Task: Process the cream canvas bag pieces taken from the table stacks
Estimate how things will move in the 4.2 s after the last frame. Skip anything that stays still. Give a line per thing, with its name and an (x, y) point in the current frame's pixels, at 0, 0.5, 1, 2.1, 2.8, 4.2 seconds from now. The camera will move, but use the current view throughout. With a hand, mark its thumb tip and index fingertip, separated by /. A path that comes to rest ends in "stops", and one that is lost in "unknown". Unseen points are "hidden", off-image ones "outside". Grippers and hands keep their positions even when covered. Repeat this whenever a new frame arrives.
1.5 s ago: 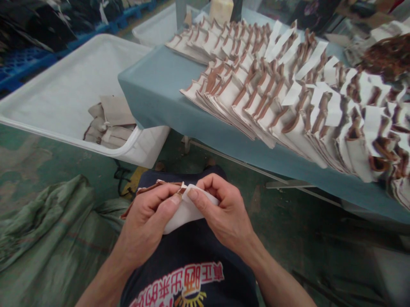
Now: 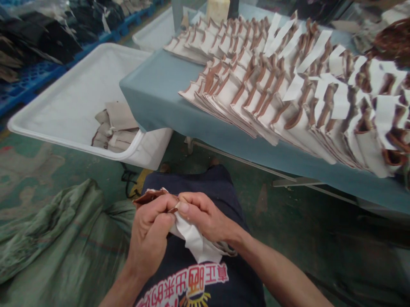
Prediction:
cream canvas bag piece with brown lining: (179, 222) (182, 230) (172, 233) (185, 230) (183, 242) (207, 283)
white label strip: (191, 235) (189, 233) (190, 254) (184, 255) (181, 276) hidden
left hand: (174, 216)/(174, 230) (177, 219)/(176, 229) (168, 225)/(180, 233) (168, 231)/(184, 232) (173, 246)/(155, 257) (165, 224)/(187, 230)
right hand: (169, 215)/(191, 217) (187, 204)/(203, 216) (167, 234)/(184, 217) (184, 228)/(185, 229) (184, 246)/(188, 255) unknown

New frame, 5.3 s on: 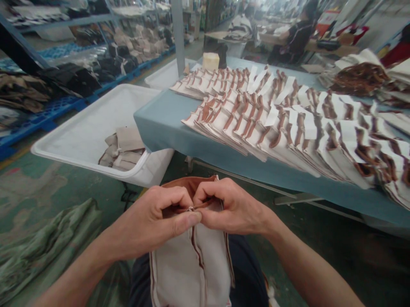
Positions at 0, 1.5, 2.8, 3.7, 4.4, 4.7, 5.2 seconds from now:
cream canvas bag piece with brown lining: (191, 246) (175, 241) (164, 250) (189, 234) (195, 242) (189, 244) (186, 243)
left hand: (191, 214)/(180, 227) (170, 211)/(173, 225) (153, 218)/(158, 227) (166, 211)/(176, 226) (180, 211)/(186, 225) (186, 215)/(176, 234) (181, 217)/(171, 238)
right hand: (195, 216)/(206, 216) (184, 203)/(184, 206) (173, 218)/(179, 220) (192, 216)/(197, 218) (204, 220)/(208, 226) (199, 220)/(203, 229) (178, 230)/(204, 227)

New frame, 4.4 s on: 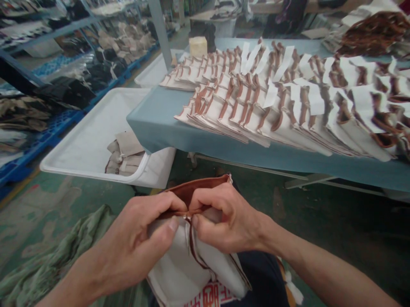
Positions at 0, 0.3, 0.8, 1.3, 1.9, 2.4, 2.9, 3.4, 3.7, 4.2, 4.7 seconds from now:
cream canvas bag piece with brown lining: (192, 246) (186, 248) (179, 250) (185, 247) (204, 249) (195, 247) (184, 244) (177, 243) (175, 241) (177, 246) (188, 245)
left hand: (174, 215)/(183, 228) (180, 218)/(173, 238) (175, 221)/(165, 245) (166, 234)/(144, 261) (181, 220)/(190, 219) (178, 208)/(177, 223) (170, 218)/(163, 237) (154, 213)/(151, 238) (147, 227)/(168, 225) (161, 224)/(161, 234) (176, 224)/(172, 226)
right hand: (200, 221)/(205, 228) (195, 222)/(200, 231) (166, 239)/(199, 230) (166, 239)/(202, 217) (189, 245)/(215, 231) (187, 221)/(206, 218) (168, 247)/(194, 229) (176, 218)/(186, 221) (164, 233)/(183, 228) (180, 224)/(183, 236) (182, 222)/(187, 233)

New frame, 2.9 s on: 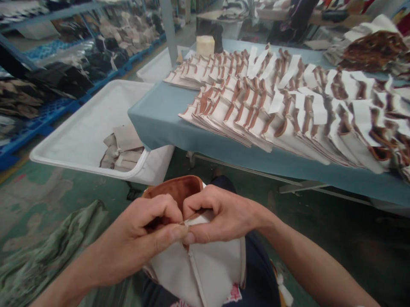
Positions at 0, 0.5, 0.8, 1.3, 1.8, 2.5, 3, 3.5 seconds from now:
cream canvas bag piece with brown lining: (193, 247) (186, 246) (186, 245) (186, 249) (196, 249) (199, 239) (208, 246) (200, 235)
left hand: (178, 220)/(171, 239) (163, 214)/(158, 240) (157, 229)/(176, 227) (169, 226)/(168, 236) (185, 227)/(179, 228) (163, 214)/(160, 227) (207, 217)/(191, 234) (203, 198)/(190, 214)
right hand: (179, 251)/(203, 233) (183, 220)/(195, 224) (174, 236)/(192, 231) (189, 227)/(192, 239) (191, 225)/(194, 236) (212, 228)/(225, 221) (202, 232)/(217, 227) (201, 205)/(208, 197)

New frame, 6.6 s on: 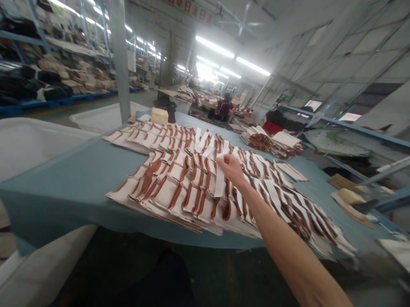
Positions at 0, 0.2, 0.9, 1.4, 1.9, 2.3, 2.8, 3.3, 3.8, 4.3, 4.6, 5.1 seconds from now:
white label strip: (220, 177) (207, 196) hidden hidden hidden hidden hidden hidden hidden hidden hidden hidden
right hand: (213, 160)/(215, 164) (199, 193)/(201, 201) unknown

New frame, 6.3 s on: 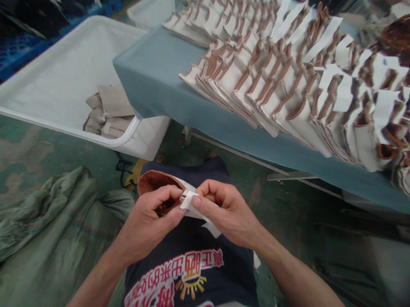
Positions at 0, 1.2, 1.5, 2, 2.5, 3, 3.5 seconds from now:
cream canvas bag piece with brown lining: (172, 191) (173, 195) (172, 195) (171, 193) (169, 193) (169, 193) (175, 206)
white label strip: (197, 210) (194, 208) (193, 205) (190, 202) (190, 207) (194, 215) (189, 214)
left hand: (183, 207)/(186, 210) (185, 205)/(184, 207) (183, 204)/(182, 205) (179, 202)/(181, 204) (182, 201)/(182, 205) (180, 203)/(186, 210) (173, 198)/(178, 205)
right hand: (184, 198)/(198, 207) (186, 196)/(197, 206) (186, 194)/(196, 204) (184, 192)/(192, 203) (185, 194)/(194, 204) (183, 192)/(194, 205) (196, 175)/(196, 187)

